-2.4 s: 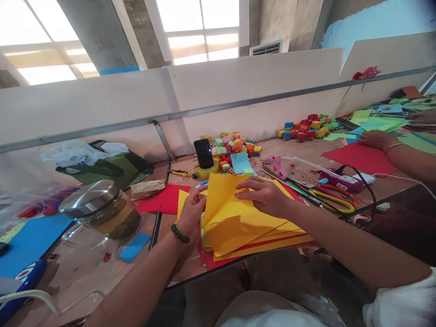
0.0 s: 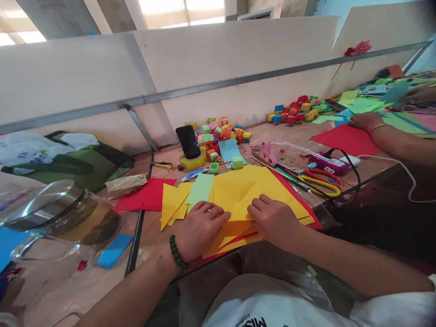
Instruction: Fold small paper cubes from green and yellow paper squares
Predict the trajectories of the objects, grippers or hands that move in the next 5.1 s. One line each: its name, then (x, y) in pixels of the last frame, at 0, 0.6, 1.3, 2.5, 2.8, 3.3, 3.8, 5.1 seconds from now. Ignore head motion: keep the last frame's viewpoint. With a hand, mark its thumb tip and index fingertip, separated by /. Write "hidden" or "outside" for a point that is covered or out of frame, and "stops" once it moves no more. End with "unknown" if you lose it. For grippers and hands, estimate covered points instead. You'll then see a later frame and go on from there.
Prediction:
yellow paper square: (236, 203) (235, 196) (230, 201) (230, 199) (231, 198) (229, 197) (229, 198) (225, 209)
left hand: (220, 217)/(230, 216) (217, 202)/(207, 206) (218, 201)/(217, 189) (211, 195)/(204, 201) (208, 194)/(204, 198) (209, 194)/(202, 200) (209, 194)/(202, 202) (208, 228)/(226, 225)
right hand: (253, 213)/(252, 218) (249, 196)/(255, 197) (241, 203)/(251, 197) (245, 184)/(255, 192) (248, 185)/(257, 191) (245, 184)/(251, 188) (246, 183)/(254, 188) (233, 217)/(228, 224)

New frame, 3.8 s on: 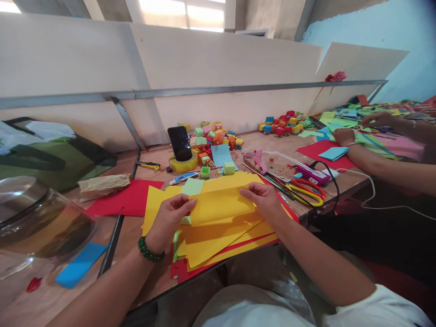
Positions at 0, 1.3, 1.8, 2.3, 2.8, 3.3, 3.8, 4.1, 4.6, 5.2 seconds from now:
yellow paper square: (221, 205) (215, 217) (219, 217) (227, 216) (217, 222) (216, 220) (223, 218) (226, 216) (220, 211) (216, 217)
left hand: (200, 201)/(192, 208) (197, 237)/(216, 233) (194, 241)/(215, 235) (195, 245)/(214, 237) (189, 249)/(204, 245) (184, 245)/(193, 251) (195, 231)/(201, 223) (210, 222)/(206, 200) (208, 221)/(214, 211) (203, 210)/(203, 191)
right hand: (239, 190)/(245, 196) (223, 225)/(218, 232) (230, 238)/(232, 240) (254, 227)/(255, 230) (234, 232)/(229, 234) (232, 234)/(229, 237) (259, 229)/(254, 235) (256, 226)/(252, 233) (224, 203)/(227, 209) (237, 206)/(233, 211)

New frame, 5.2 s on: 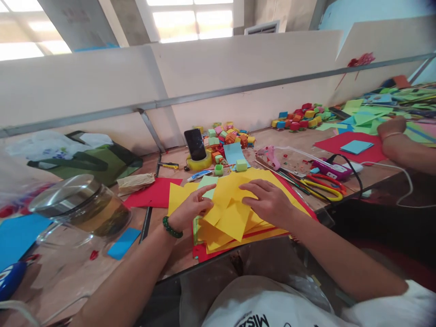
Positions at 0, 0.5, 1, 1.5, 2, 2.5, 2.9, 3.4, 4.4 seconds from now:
yellow paper square: (230, 208) (239, 210) (245, 212) (240, 202) (242, 206) (239, 205) (239, 204) (240, 203) (234, 211)
left hand: (218, 201)/(217, 185) (209, 217)/(230, 218) (210, 217)/(229, 219) (223, 205)/(211, 210) (223, 210)/(213, 215) (223, 198)/(215, 201) (223, 197)/(212, 206) (222, 198)/(215, 203) (213, 206)/(212, 209)
right hand: (249, 197)/(245, 203) (260, 200)/(250, 206) (260, 216)/(249, 211) (253, 202)/(258, 195) (251, 207)/(254, 197) (250, 202)/(259, 202) (254, 193)/(257, 198) (257, 192)/(261, 197) (249, 202)/(258, 208)

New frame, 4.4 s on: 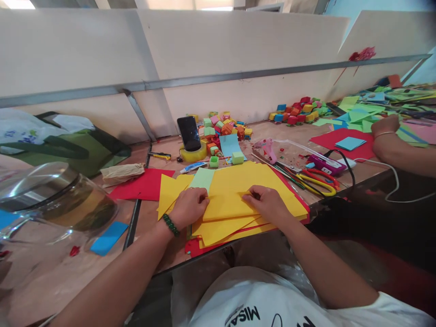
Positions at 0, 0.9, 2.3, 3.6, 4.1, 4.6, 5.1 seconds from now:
yellow paper square: (228, 205) (228, 208) (232, 213) (233, 204) (233, 197) (232, 191) (228, 191)
left hand: (207, 200)/(206, 203) (210, 228)/(229, 219) (206, 244)/(217, 227) (208, 229)/(207, 226) (215, 197)/(211, 184) (215, 199)/(213, 197) (214, 212)/(225, 201)
right hand: (245, 196)/(253, 202) (244, 214)/(232, 220) (255, 217)/(255, 226) (255, 201)/(250, 197) (246, 197)/(242, 190) (244, 180)/(238, 181) (247, 194)/(239, 201)

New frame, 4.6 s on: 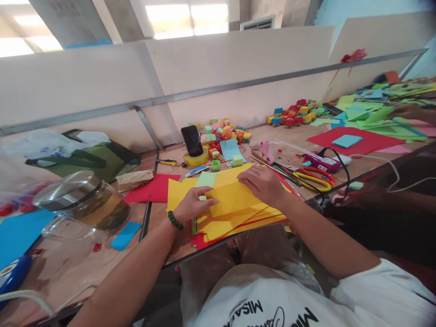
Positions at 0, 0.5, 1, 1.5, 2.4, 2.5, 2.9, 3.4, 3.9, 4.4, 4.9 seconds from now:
yellow paper square: (232, 190) (228, 189) (235, 192) (235, 190) (234, 190) (234, 189) (230, 187) (235, 195) stops
left hand: (217, 197)/(215, 196) (217, 209)/(226, 199) (215, 203)/(223, 203) (216, 197)/(216, 191) (217, 201)/(215, 193) (218, 201)/(216, 187) (216, 201)/(221, 203) (220, 222)/(230, 201) (208, 208)/(226, 205) (212, 211)/(225, 210) (216, 207)/(221, 210)
right hand: (241, 179)/(236, 180) (245, 192)/(238, 199) (256, 201)/(245, 195) (255, 193)/(251, 180) (273, 203)/(262, 205) (271, 202)/(261, 204) (247, 189)/(242, 164) (261, 200)/(249, 201) (266, 211)/(252, 208) (257, 208)/(251, 209) (253, 206)/(251, 211)

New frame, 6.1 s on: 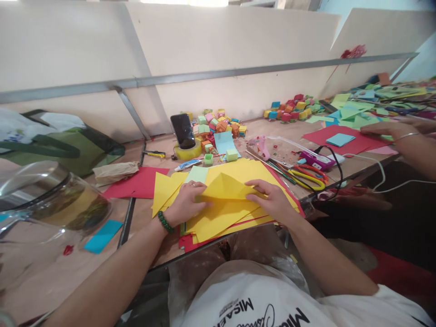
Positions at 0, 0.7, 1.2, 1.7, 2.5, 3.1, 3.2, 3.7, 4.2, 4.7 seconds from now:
yellow paper square: (225, 188) (226, 189) (227, 191) (225, 190) (226, 188) (220, 187) (220, 186) (221, 189) (224, 186) (211, 183)
left hand: (209, 197)/(207, 198) (206, 195)/(205, 197) (208, 205)/(220, 204) unknown
right hand: (248, 195)/(245, 189) (248, 196)/(245, 187) (242, 202)/(234, 202) (270, 202)/(255, 202) (249, 196)/(242, 199) (243, 190)/(238, 175) (242, 188)/(239, 172) (243, 198)/(235, 197) (257, 198)/(246, 199) (226, 194)/(224, 197)

